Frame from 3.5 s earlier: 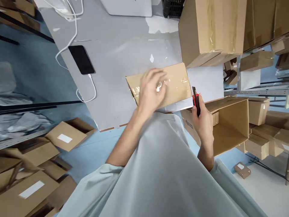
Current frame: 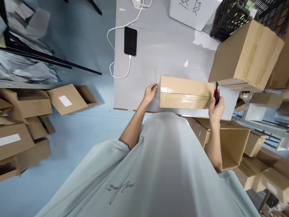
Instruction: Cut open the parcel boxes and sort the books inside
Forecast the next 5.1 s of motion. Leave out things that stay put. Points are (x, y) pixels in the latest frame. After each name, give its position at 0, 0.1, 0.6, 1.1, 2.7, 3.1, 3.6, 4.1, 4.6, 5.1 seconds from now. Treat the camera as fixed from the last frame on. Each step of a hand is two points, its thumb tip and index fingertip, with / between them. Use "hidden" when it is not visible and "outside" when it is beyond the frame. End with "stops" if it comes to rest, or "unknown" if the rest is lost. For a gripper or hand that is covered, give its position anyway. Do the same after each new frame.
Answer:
small oblong cardboard box: (186, 93) (186, 94) (181, 93) (181, 92) (172, 100) (200, 97) (200, 100) stops
red and black utility knife: (217, 94) (215, 92) (172, 94) (169, 92) hidden (234, 93) (225, 94) (191, 108) (185, 102) (190, 121)
left hand: (158, 85)/(160, 85) (157, 87)/(157, 82) (166, 100)/(165, 85) (166, 100)/(165, 86) (155, 95)/(150, 84) (174, 95)/(173, 93) (181, 87)/(182, 82) (185, 92)/(187, 86) stops
right hand: (214, 97)/(214, 97) (212, 96)/(213, 92) (172, 96)/(177, 94) (171, 93)/(175, 94) unknown

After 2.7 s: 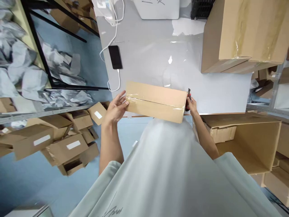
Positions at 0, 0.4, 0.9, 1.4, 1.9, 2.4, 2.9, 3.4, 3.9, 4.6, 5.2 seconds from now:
small oblong cardboard box: (156, 102) (185, 93) (177, 98) (172, 98) (171, 99) (172, 100) (178, 95) (182, 93) (180, 92) (179, 92) (177, 93)
red and black utility knife: hidden (225, 79) (207, 85) (161, 111) (156, 105) (166, 124) (218, 106) (213, 104) (208, 101) (207, 108) (209, 96)
left hand: (131, 102)/(128, 92) (158, 96)/(160, 94) (151, 89)/(155, 82) (155, 93)/(155, 86) (157, 93)/(158, 86) (154, 93)/(156, 86) (153, 86)/(150, 80) (197, 93)/(199, 88) (202, 97)/(204, 92) (201, 97)/(203, 92) (163, 93)/(152, 79)

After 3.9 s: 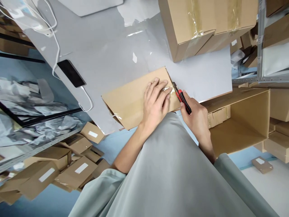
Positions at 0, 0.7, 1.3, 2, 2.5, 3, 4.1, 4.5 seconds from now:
small oblong cardboard box: (141, 99) (142, 100) (145, 98) (127, 106) (146, 93) (137, 100) (134, 92) (133, 95)
red and black utility knife: (181, 97) (182, 104) (191, 85) (174, 90) (191, 81) (193, 83) (192, 88) (192, 88)
left hand: (170, 96)/(173, 89) (171, 96)/(173, 90) (123, 105)/(102, 94) (82, 115)/(89, 122) unknown
right hand: (184, 104)/(181, 90) (188, 115)/(183, 103) (191, 84)/(190, 85) (169, 88)/(171, 90) (184, 81)/(186, 82) (184, 84)/(186, 83) (150, 97)/(147, 87) (149, 90)/(147, 84)

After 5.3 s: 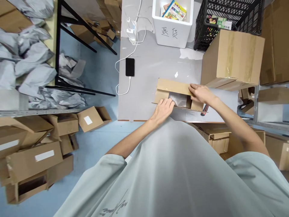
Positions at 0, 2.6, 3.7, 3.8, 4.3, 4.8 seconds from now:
small oblong cardboard box: (180, 98) (193, 96) (184, 93) stops
tan book with colorful half-circles: hidden hidden (180, 87) (176, 85) (187, 92) (180, 93)
left hand: (168, 105)/(171, 107) (190, 103)/(189, 102) (167, 101)/(163, 95) (164, 101)/(159, 99) (175, 115)/(172, 100) (171, 99)/(171, 100)
right hand: (191, 96)/(188, 89) (206, 109)/(201, 109) (193, 95)/(191, 93) (191, 95)/(190, 93) (194, 102)/(191, 95) (191, 101)/(187, 94)

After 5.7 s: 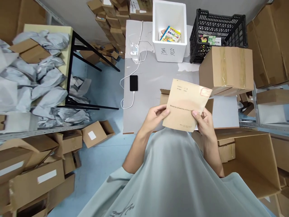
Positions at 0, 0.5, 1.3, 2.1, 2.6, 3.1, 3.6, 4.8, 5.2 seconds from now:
tan book with colorful half-circles: (186, 105) (178, 98) (182, 107) (188, 107) (178, 101) (181, 104) (182, 113) (184, 105) (178, 103)
left hand: (170, 108)/(172, 107) (172, 107)/(173, 108) (174, 110)/(172, 111) (177, 112)/(170, 99) (172, 109)/(172, 112) (169, 106)/(166, 97) (168, 109)/(170, 108) (163, 104)/(167, 101) (168, 111)/(166, 103)
right hand: (193, 110)/(190, 106) (188, 110)/(192, 99) (191, 109)/(186, 108) (192, 110)/(191, 106) (186, 107)/(193, 97) (188, 108)/(183, 108) (190, 111)/(189, 106) (193, 109)/(187, 111) (187, 112)/(188, 102)

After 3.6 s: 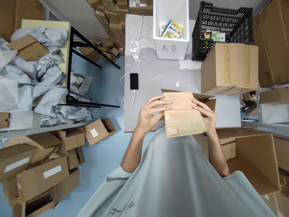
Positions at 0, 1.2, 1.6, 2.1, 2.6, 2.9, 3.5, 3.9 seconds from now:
tan book with colorful half-circles: (183, 114) (186, 106) (180, 103) (184, 98) (170, 98) (183, 95) (190, 111) (185, 100)
left hand: (169, 110)/(171, 109) (164, 105)/(168, 102) (169, 112)/(167, 104) (181, 119)/(173, 103) (168, 106)/(167, 105) (181, 118)/(185, 111) (177, 118)/(180, 116) (172, 108)/(170, 105)
right hand: (192, 112)/(191, 107) (195, 111)/(189, 112) (188, 113)/(189, 102) (186, 107)/(185, 105) (187, 106)/(189, 97) (178, 109)/(177, 109) (200, 106)/(192, 97) (193, 104)/(193, 100)

